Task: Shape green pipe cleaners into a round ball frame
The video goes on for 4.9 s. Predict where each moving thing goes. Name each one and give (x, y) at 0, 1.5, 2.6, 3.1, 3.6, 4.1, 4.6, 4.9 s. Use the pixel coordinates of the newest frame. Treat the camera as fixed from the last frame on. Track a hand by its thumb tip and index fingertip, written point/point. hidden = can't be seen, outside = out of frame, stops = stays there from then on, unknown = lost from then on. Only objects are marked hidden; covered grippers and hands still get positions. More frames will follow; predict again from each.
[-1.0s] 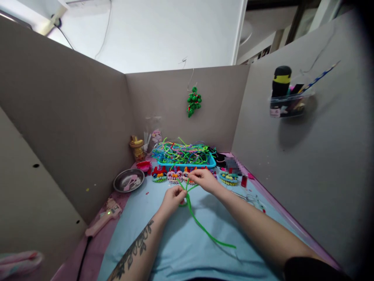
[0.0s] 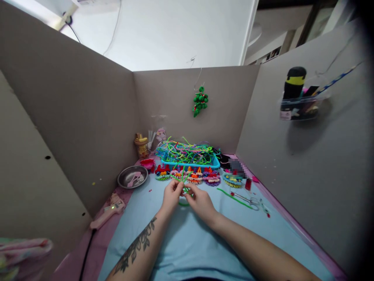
green pipe cleaner frame: (184, 189) (183, 190) (189, 195) (190, 192) (193, 201) (186, 187) stops
left hand: (184, 182)/(182, 188) (184, 184)/(182, 188) (188, 196)/(185, 199) (189, 193)/(183, 198) (192, 203)/(190, 206) (182, 185)/(179, 190) (185, 186)/(182, 191) (187, 187)/(183, 192)
right hand: (187, 195)/(184, 187) (190, 195)/(182, 188) (202, 177)/(201, 181) (205, 178)/(201, 180) (187, 180)/(186, 184) (200, 178)/(206, 170) (190, 187)/(190, 186) (189, 188)/(190, 186)

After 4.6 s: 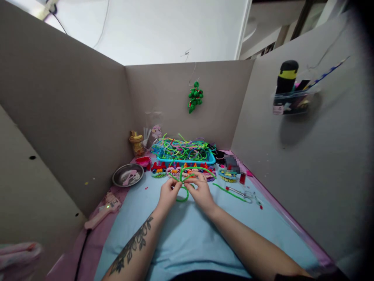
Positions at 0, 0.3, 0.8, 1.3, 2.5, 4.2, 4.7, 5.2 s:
green pipe cleaner frame: (183, 185) (183, 186) (183, 186) (186, 188) (188, 193) (187, 189) (184, 187) (183, 188)
left hand: (181, 183)/(178, 189) (182, 184)/(179, 190) (184, 185)/(181, 190) (187, 189)/(184, 193) (190, 197)/(187, 200) (188, 189)/(187, 188) (181, 186)/(184, 185) (180, 186)/(183, 184)
right hand: (186, 184)/(185, 183) (185, 185)/(185, 183) (185, 185)/(185, 185) (188, 185)/(189, 185) (189, 196)/(188, 194) (185, 182)/(188, 187) (196, 182)/(190, 179) (186, 188)/(185, 192)

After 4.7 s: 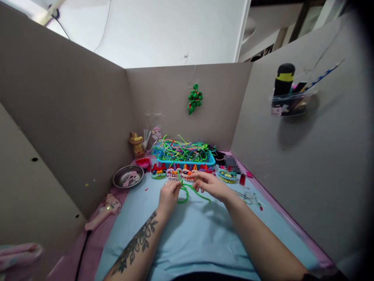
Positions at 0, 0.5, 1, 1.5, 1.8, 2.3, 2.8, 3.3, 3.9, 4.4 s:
green pipe cleaner frame: (183, 188) (183, 189) (180, 190) (180, 191) (180, 191) (181, 191) (183, 188) (187, 190) (190, 192) (192, 188)
left hand: (181, 187)/(183, 186) (180, 186)/(183, 185) (181, 186)/(180, 188) (183, 186)/(180, 190) (183, 187)/(180, 188) (180, 184)/(174, 179) (184, 187)/(178, 183) (190, 194)/(184, 186) (191, 198)/(189, 185) (188, 193)/(187, 184)
right hand: (195, 182)/(190, 180) (186, 189)/(184, 193) (185, 194)/(181, 196) (183, 198)/(181, 197) (183, 199)/(180, 198) (184, 187)/(183, 185) (184, 185)/(183, 186) (186, 184)/(191, 189) (193, 177)/(196, 184) (192, 178)/(196, 182)

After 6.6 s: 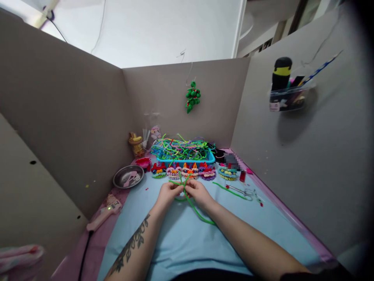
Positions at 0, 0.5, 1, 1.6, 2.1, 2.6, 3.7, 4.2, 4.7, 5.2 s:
green pipe cleaner frame: (185, 190) (182, 191) (183, 191) (184, 190) (186, 188) (187, 188) (182, 189) (177, 186) stops
left hand: (185, 187)/(184, 189) (180, 183)/(176, 189) (181, 185)/(177, 191) (183, 186)/(179, 192) (177, 180)/(179, 184) (184, 188)/(181, 193) (180, 184)/(180, 187) (174, 178)/(175, 183) (172, 177)/(169, 185) (173, 178)/(169, 185)
right hand: (184, 188)/(187, 189) (190, 188)/(191, 190) (196, 176)/(193, 176) (191, 176)/(189, 179) (188, 180)/(192, 186) (189, 179)/(193, 186) (187, 186)/(187, 183) (183, 195)/(181, 196) (181, 198)/(179, 201) (182, 201)/(179, 203)

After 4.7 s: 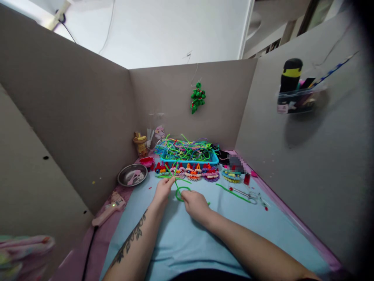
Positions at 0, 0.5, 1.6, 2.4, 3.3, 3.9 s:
left hand: (176, 177)/(173, 185) (176, 178)/(172, 185) (177, 179)/(175, 184) (177, 179)/(178, 179) (179, 183)/(178, 185) (178, 177)/(178, 178)
right hand: (184, 198)/(182, 201) (185, 201)/(182, 203) (182, 203)/(177, 206) (182, 199)/(179, 201) (191, 206)/(191, 210) (176, 205)/(175, 205)

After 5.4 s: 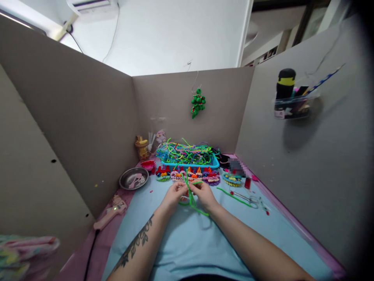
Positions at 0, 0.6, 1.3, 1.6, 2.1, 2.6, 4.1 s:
left hand: (188, 187)/(186, 188) (189, 196)/(187, 190) (188, 198)/(184, 193) (189, 197)/(185, 190) (193, 202)/(188, 193) (185, 187)/(183, 189) (185, 185)/(183, 187)
right hand: (189, 185)/(190, 187) (187, 188)/(188, 192) (187, 191)/(192, 194) (187, 187)/(193, 193) (195, 180)/(199, 183) (186, 194)/(193, 197) (187, 191)/(188, 192)

